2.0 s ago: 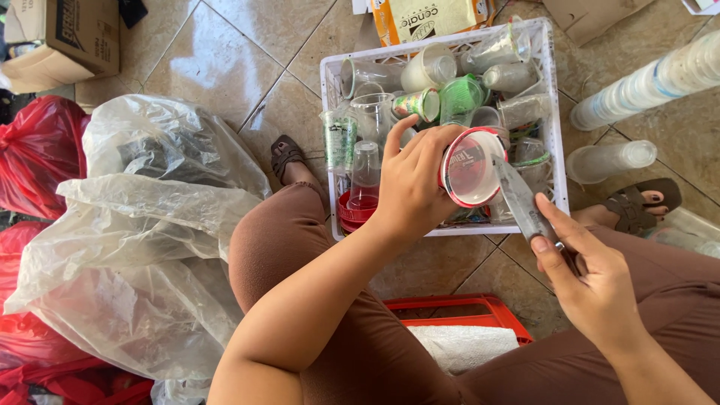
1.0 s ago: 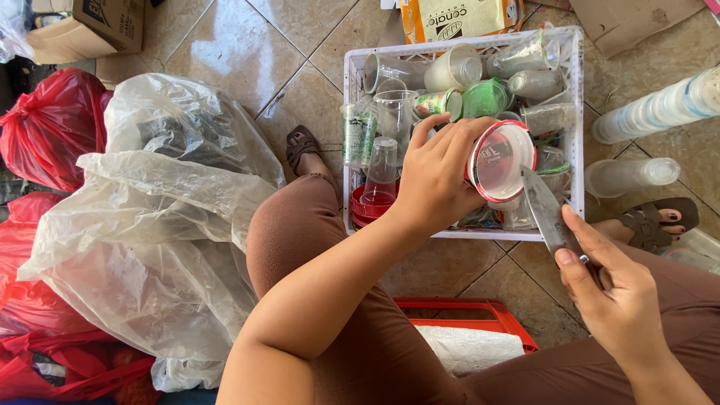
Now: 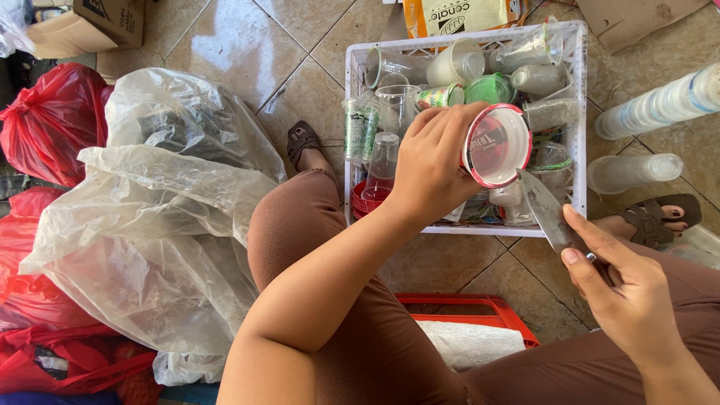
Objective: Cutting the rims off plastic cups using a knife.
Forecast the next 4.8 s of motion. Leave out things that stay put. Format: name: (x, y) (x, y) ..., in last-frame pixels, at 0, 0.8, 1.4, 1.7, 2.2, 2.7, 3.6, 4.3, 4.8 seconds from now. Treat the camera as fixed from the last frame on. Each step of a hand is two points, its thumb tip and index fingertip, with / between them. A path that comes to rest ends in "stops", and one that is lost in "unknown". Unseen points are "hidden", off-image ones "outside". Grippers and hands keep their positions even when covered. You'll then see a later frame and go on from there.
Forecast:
red and white Power F plastic cup: (492, 146) (516, 180) (502, 155) (507, 154) (522, 176) (507, 151) (509, 151) (509, 146) (495, 128)
steel kitchen knife: (560, 232) (551, 226) (552, 228) (556, 225) (560, 221) (557, 224) (558, 217) (556, 216) (550, 220)
left hand: (495, 165)/(487, 109) (516, 193)/(525, 139) (500, 165)/(502, 112) (516, 181)/(505, 111) (530, 199)/(526, 133) (515, 178)/(502, 112) (513, 181)/(505, 116) (504, 172)/(504, 110) (492, 161)/(484, 96)
right hand: (568, 264)/(566, 217) (555, 261)/(554, 212) (554, 262)/(558, 213) (558, 259)/(562, 210) (562, 257)/(566, 206) (558, 257)/(561, 208) (558, 249)/(562, 200) (556, 247)/(560, 199) (553, 251)/(554, 202)

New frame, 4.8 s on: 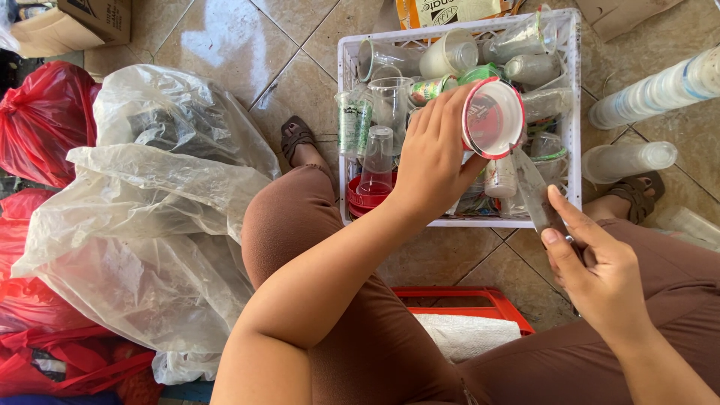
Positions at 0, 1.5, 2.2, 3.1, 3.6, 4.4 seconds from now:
red and white Power F plastic cup: (488, 120) (502, 137) (499, 131) (552, 145) (559, 152) (545, 132)
steel kitchen knife: (544, 213) (545, 210) (545, 211) (603, 204) (602, 207) (592, 206)
left hand: (486, 154)/(476, 88) (501, 168)/(494, 101) (503, 160)/(487, 99) (555, 174)/(544, 105) (563, 186)/(555, 112) (540, 164)/(539, 93)
right hand: (547, 243)/(548, 194) (547, 242)/(548, 193) (547, 242)/(549, 194) (596, 230)/(623, 173) (599, 228)/(622, 171) (588, 227)/(605, 175)

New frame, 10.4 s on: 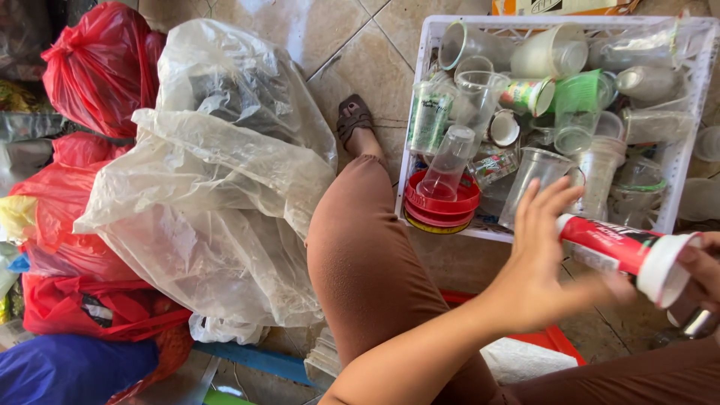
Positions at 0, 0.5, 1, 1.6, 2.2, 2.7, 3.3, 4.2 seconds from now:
red and white Power F plastic cup: (621, 252) (593, 221) (569, 219) (546, 193) (547, 194) (562, 200) (579, 208) (544, 190)
steel kitchen knife: (703, 309) (708, 223) (670, 197) (644, 203) (622, 218) (631, 239) (640, 226) (623, 236)
left hand: (618, 293)/(577, 188) (555, 205)/(617, 222) (559, 203)/(611, 216) (543, 203)/(542, 194) (557, 225)/(534, 185) (590, 250)/(542, 189) (617, 268)/(547, 179) (585, 236)/(524, 177)
right hand: (695, 251)/(688, 247) (647, 230)/(670, 232) (609, 235)/(701, 157) (662, 215)/(655, 195) (625, 220)/(619, 222) (635, 220)/(615, 226) (651, 221)/(629, 223) (627, 226)/(617, 235)

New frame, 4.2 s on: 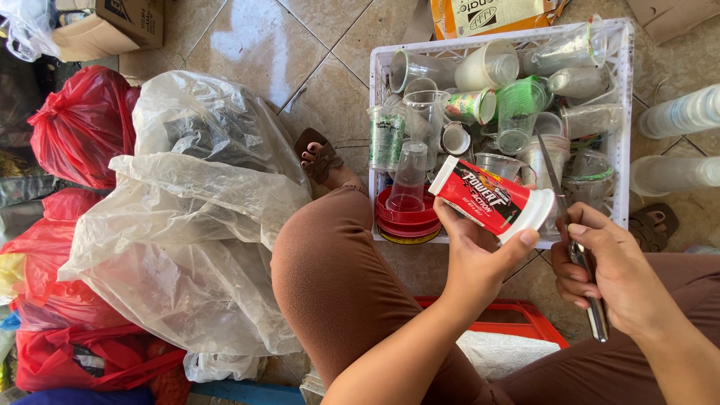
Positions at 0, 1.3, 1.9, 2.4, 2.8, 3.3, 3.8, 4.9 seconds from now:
red and white Power F plastic cup: (489, 200) (494, 199) (483, 197) (511, 204) (498, 197) (487, 191) (483, 188) (488, 184)
steel kitchen knife: (571, 234) (576, 228) (567, 233) (584, 220) (583, 219) (573, 232) (571, 231) (566, 227)
left hand: (528, 239)/(473, 190) (525, 238)/(481, 192) (514, 227)/(476, 189) (539, 245)/(483, 186) (523, 236)/(473, 184) (516, 232)/(456, 178) (513, 234)/(449, 168) (508, 226)/(455, 168)

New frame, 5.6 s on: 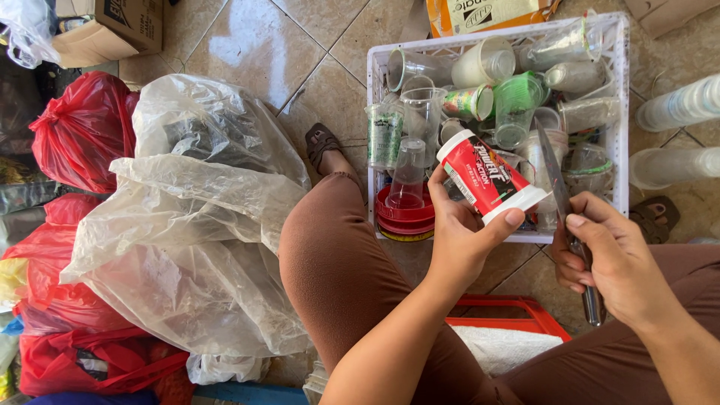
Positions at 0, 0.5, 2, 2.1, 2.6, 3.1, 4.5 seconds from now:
red and white Power F plastic cup: (487, 178) (502, 186) (511, 192) (511, 192) (512, 193) (521, 200) (450, 172)
steel kitchen knife: (569, 219) (571, 207) (626, 196) (627, 196) (625, 195) (631, 202) (561, 210)
left hand: (512, 220)/(458, 164) (520, 231)/(469, 171) (514, 221)/(479, 177) (511, 220)/(477, 177) (516, 221)/(481, 176) (508, 214)/(495, 181) (474, 191)/(415, 168)
right hand: (572, 221)/(561, 225) (574, 212)/(565, 215) (580, 221)/(617, 190) (582, 220)/(617, 187) (575, 228)/(619, 185) (584, 227)/(622, 194) (579, 217)/(558, 207)

